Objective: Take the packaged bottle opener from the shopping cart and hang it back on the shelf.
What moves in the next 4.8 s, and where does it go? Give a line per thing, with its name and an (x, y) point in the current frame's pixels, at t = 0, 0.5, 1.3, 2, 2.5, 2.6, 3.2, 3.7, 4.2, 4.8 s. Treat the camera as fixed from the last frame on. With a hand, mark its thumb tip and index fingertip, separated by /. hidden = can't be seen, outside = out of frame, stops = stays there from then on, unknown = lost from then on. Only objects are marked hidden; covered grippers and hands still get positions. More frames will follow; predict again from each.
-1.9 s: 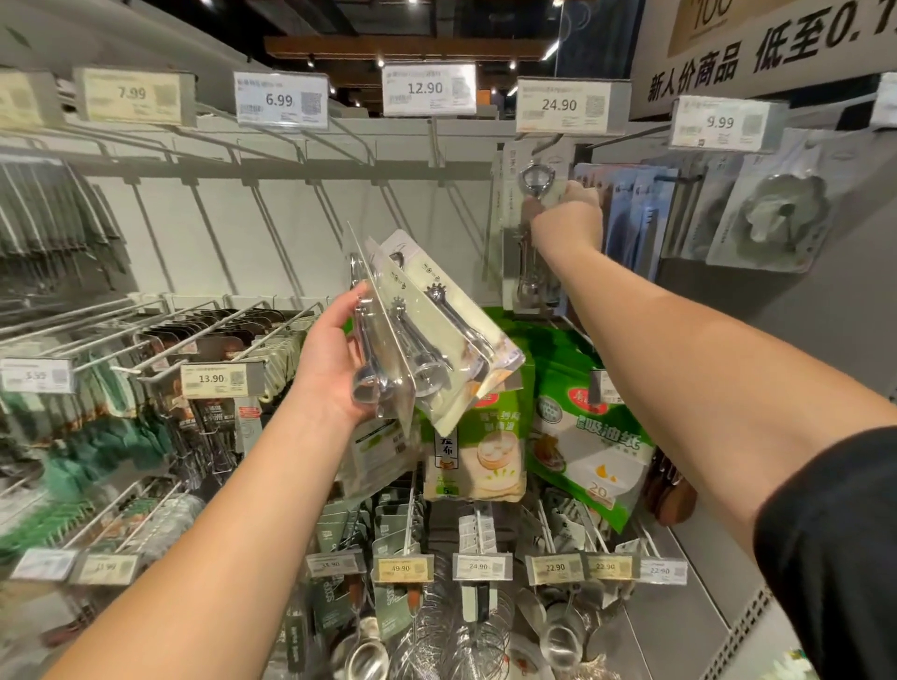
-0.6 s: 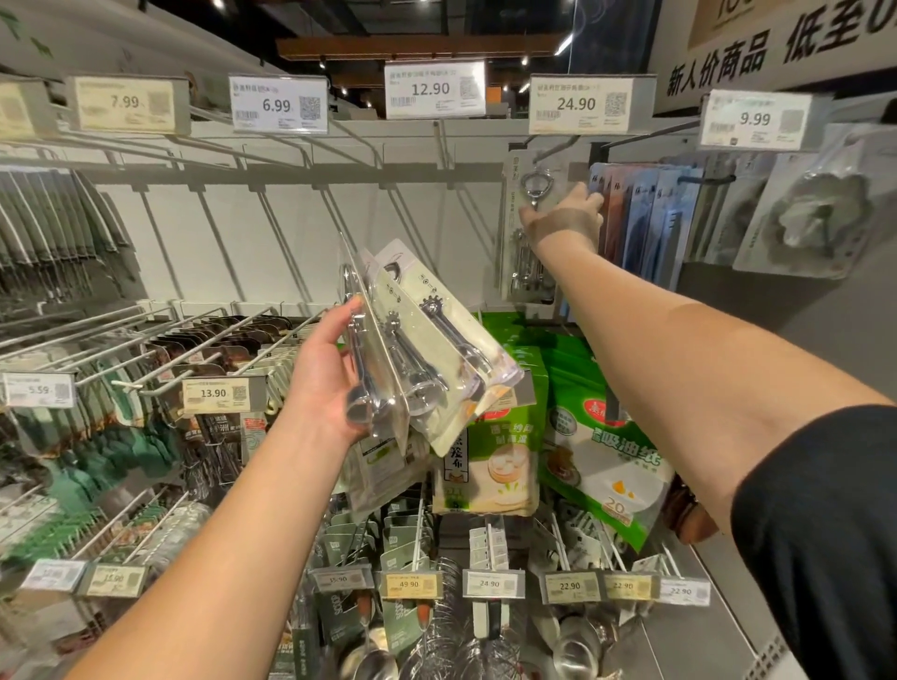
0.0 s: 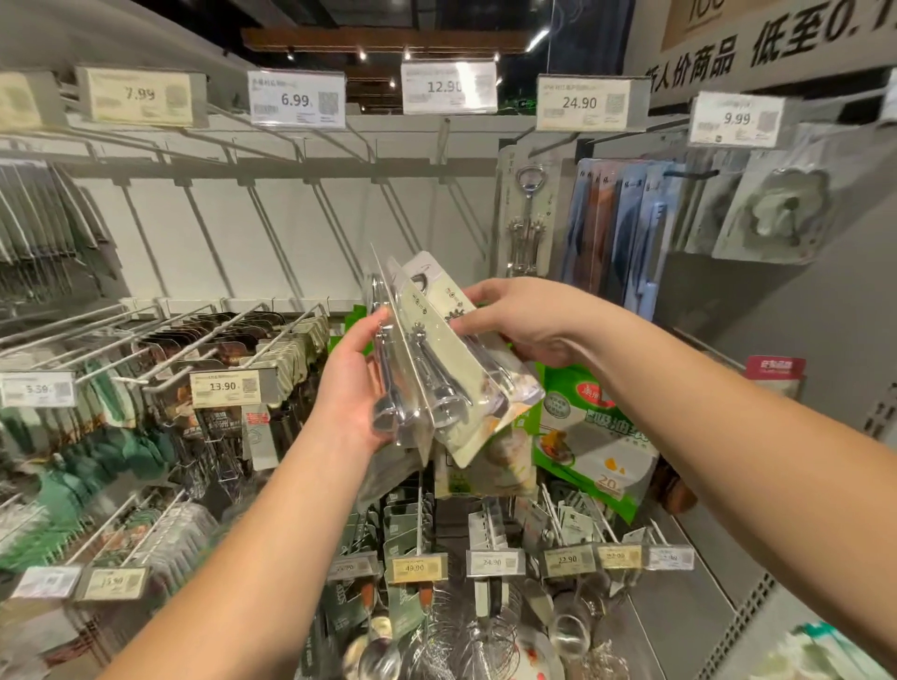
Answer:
packaged silver winged corkscrew: (474, 334) (488, 339) (563, 267) (571, 236) (548, 226) (543, 225) (532, 218) (529, 215) (518, 223) (518, 223)
packaged silver winged corkscrew: (395, 358) (409, 354) (424, 331) (421, 323) (409, 319) (406, 316) (389, 317) (392, 324) (401, 356) (437, 378)
packaged silver winged corkscrew: (442, 372) (459, 367) (478, 346) (475, 340) (462, 331) (458, 328) (439, 324) (445, 331) (467, 390) (475, 465)
left hand: (398, 309)/(423, 316) (411, 304)/(436, 312) (425, 285)/(439, 298) (422, 276)/(434, 287) (409, 274)/(425, 289) (406, 271)/(421, 285) (389, 265)/(401, 278) (395, 274)/(407, 290) (398, 308)/(421, 319) (431, 338)/(460, 349)
right hand: (447, 334)/(449, 321) (461, 328)/(464, 320) (533, 255)/(578, 229) (545, 223)/(605, 183) (545, 215)/(568, 206) (540, 217)/(561, 208) (528, 209)/(557, 201) (524, 212)/(564, 203) (413, 298)/(436, 267) (429, 403)/(437, 364)

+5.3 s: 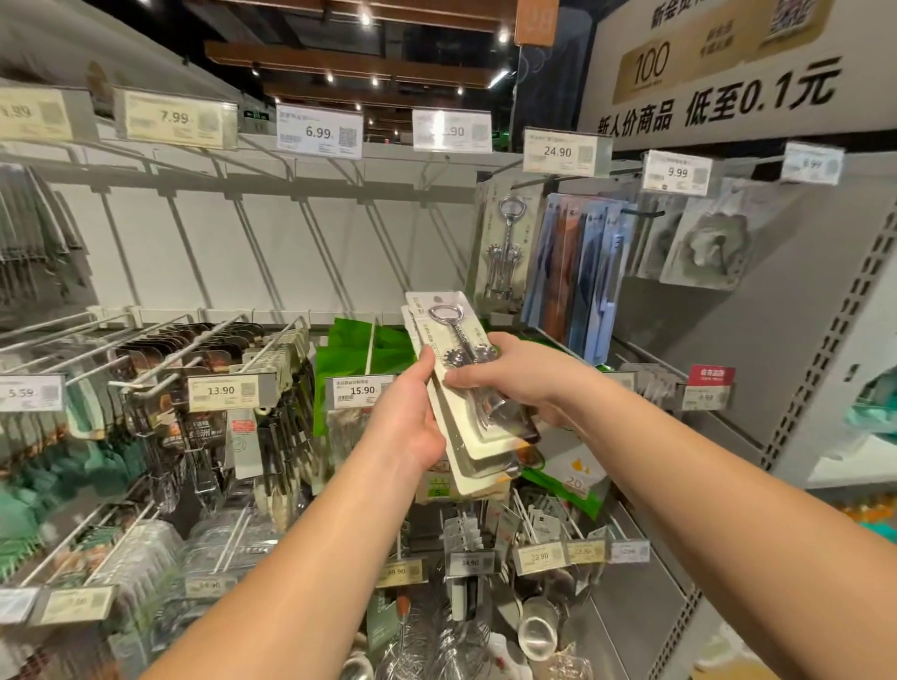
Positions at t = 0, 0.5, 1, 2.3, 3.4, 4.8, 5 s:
packaged silver winged corkscrew: (472, 373) (473, 343) (546, 306) (527, 251) (518, 246) hidden hidden
packaged silver winged corkscrew: (455, 421) (439, 387) (447, 361) (453, 334) (463, 333) (553, 269) (553, 264)
left hand: (435, 350)/(471, 356) (421, 352)/(439, 351) (422, 334)/(442, 333) (429, 308)/(448, 304) (440, 307)/(459, 305) (531, 261)/(533, 262) (527, 258)/(525, 260)
right hand: (439, 386)/(455, 365) (459, 344)/(476, 345) (529, 313)/(568, 276) (510, 265)/(552, 242) (504, 267)/(553, 241) (533, 298)/(555, 268) (533, 289)/(565, 252)

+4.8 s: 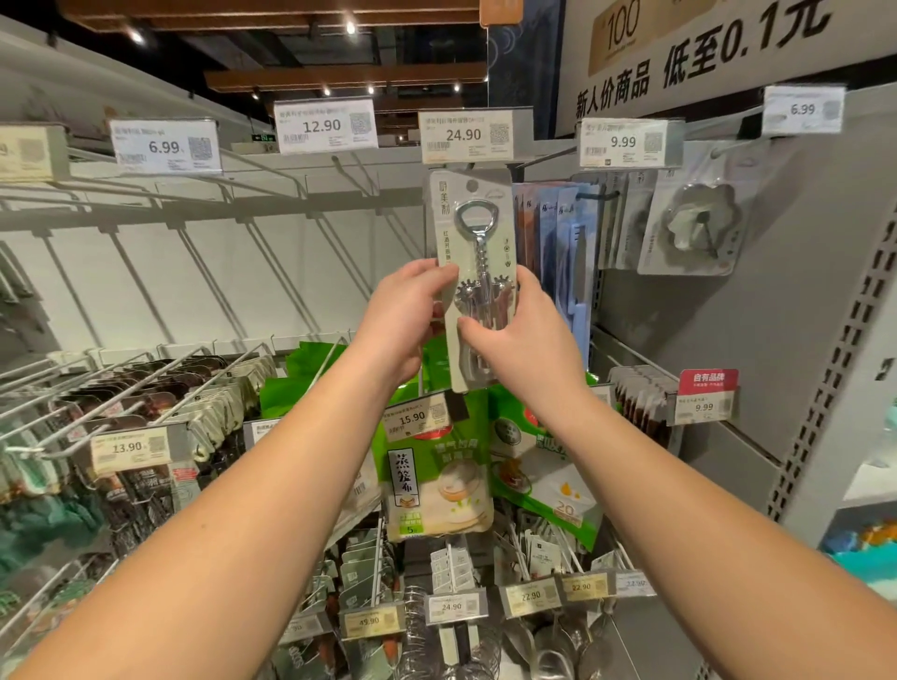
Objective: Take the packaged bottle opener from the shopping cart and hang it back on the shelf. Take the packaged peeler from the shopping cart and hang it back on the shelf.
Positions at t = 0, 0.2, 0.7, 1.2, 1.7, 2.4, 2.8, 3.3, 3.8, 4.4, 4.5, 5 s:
packaged silver winged corkscrew: (479, 278) (480, 271) (475, 260) (468, 250) (464, 248) hidden hidden hidden hidden hidden hidden hidden
left hand: (456, 270)/(463, 269) (452, 266)/(447, 270) (444, 253)/(444, 254) (432, 265)/(444, 255) (405, 271)/(408, 275) outside unknown
right hand: (455, 316)/(488, 274) (457, 304)/(500, 253) (455, 285)/(513, 236) (451, 282)/(504, 240) (459, 289)/(520, 243) outside outside outside outside outside outside outside

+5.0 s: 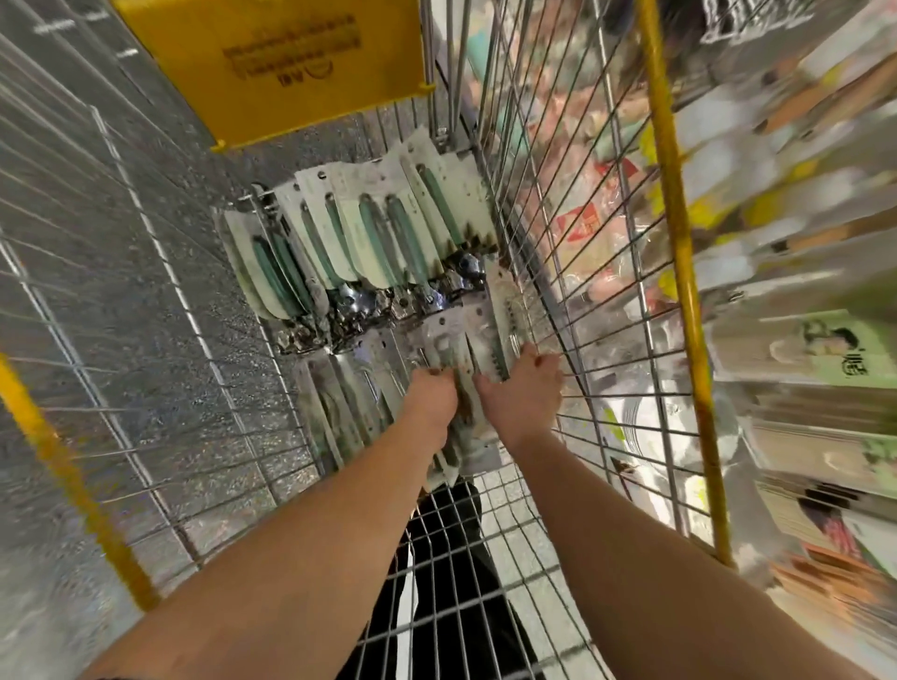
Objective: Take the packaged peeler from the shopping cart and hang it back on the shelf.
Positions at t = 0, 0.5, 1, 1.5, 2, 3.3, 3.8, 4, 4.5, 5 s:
packaged green bottle opener: hidden (501, 333) (499, 354) (489, 378) (469, 426) hidden hidden hidden hidden hidden
packaged green bottle opener: (457, 367) (458, 376) (457, 365) (449, 362) (389, 356) hidden hidden hidden hidden hidden
left hand: (447, 367)/(447, 374) (472, 358)/(462, 377) (467, 353)/(451, 362) (470, 366)/(444, 368) (415, 356)/(403, 349) unknown
right hand: (481, 373)/(534, 344) (485, 380)/(515, 349) (493, 380)/(509, 367) (449, 434)/(459, 393) (421, 490)/(462, 371) unknown

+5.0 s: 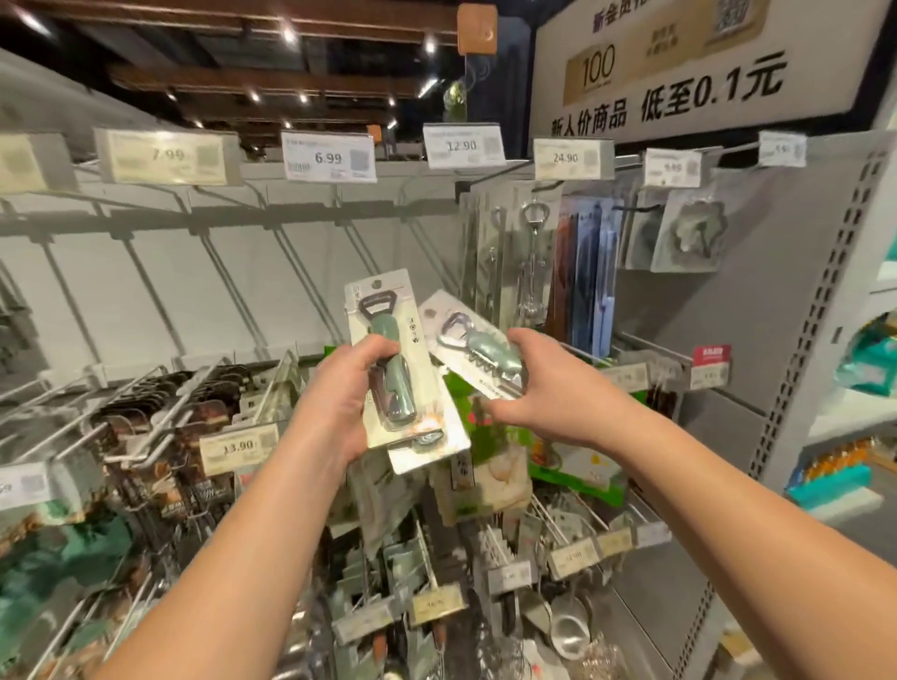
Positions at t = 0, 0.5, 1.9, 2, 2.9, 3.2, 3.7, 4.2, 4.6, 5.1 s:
packaged green bottle opener: (481, 351) (471, 244) (431, 241) (430, 240) (425, 240) stops
packaged green bottle opener: (388, 358) (364, 324) (350, 336) (349, 335) (354, 337) (359, 345) (392, 353) (403, 353) (415, 332) (472, 268)
packaged green bottle opener: (423, 432) (400, 388) (388, 396) (387, 395) (391, 398) (397, 408) (404, 430) (393, 407) (384, 375) (373, 343)
left hand: (402, 350)/(409, 347) (374, 313)/(378, 314) (362, 325)/(363, 325) (363, 325)/(365, 324) (365, 329)/(367, 328) (372, 337)/(375, 334) (409, 357)/(400, 339) (379, 351)/(398, 344) (361, 349)/(384, 343) (350, 320)/(368, 314)
right hand: (480, 407)/(497, 329) (455, 293)/(518, 243) (417, 266)/(471, 235) (414, 266)/(467, 234) (412, 270)/(465, 239) (416, 279)/(450, 260) (377, 403)/(402, 342) (396, 378)/(398, 348) (405, 348)/(405, 338) (457, 299)/(490, 262)

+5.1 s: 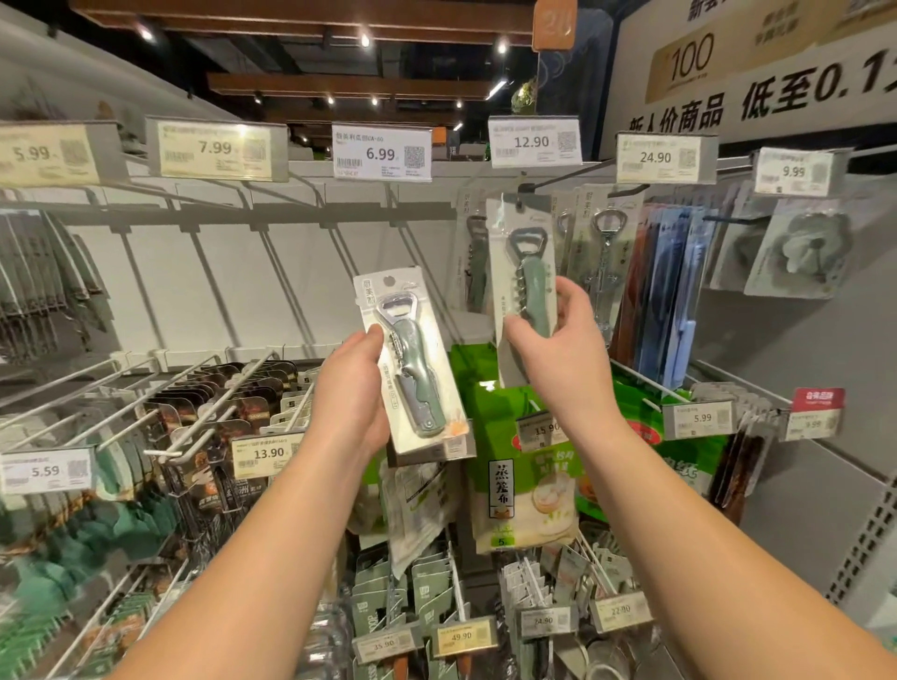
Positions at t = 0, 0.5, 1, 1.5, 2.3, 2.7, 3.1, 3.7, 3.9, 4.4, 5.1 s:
packaged green bottle opener: (527, 285) (522, 258) (504, 256) (487, 251) (479, 251) (476, 256) (476, 256) hidden hidden hidden hidden
packaged green bottle opener: (409, 360) (408, 366) (396, 363) (391, 362) (367, 368) (384, 369) (426, 363) (503, 299) (512, 280) (511, 259) (488, 251)
left hand: (385, 334)/(406, 328) (382, 338)/(405, 331) (369, 337)/(390, 330) (367, 333)/(389, 328) (348, 340)/(369, 334) (361, 342)/(382, 336) (403, 334)/(425, 331) (478, 287)/(504, 288) (490, 270)/(494, 277) (479, 259)/(486, 264) (460, 265)/(467, 257)
right hand: (507, 318)/(548, 275) (503, 282)/(554, 241) (490, 284)/(536, 249) (475, 274)/(514, 255) (470, 275)/(512, 248) (472, 285)/(517, 247) (460, 367)/(469, 351) (484, 350)/(522, 309) (492, 325)/(528, 290) (492, 299)/(541, 263) (475, 291)/(519, 261)

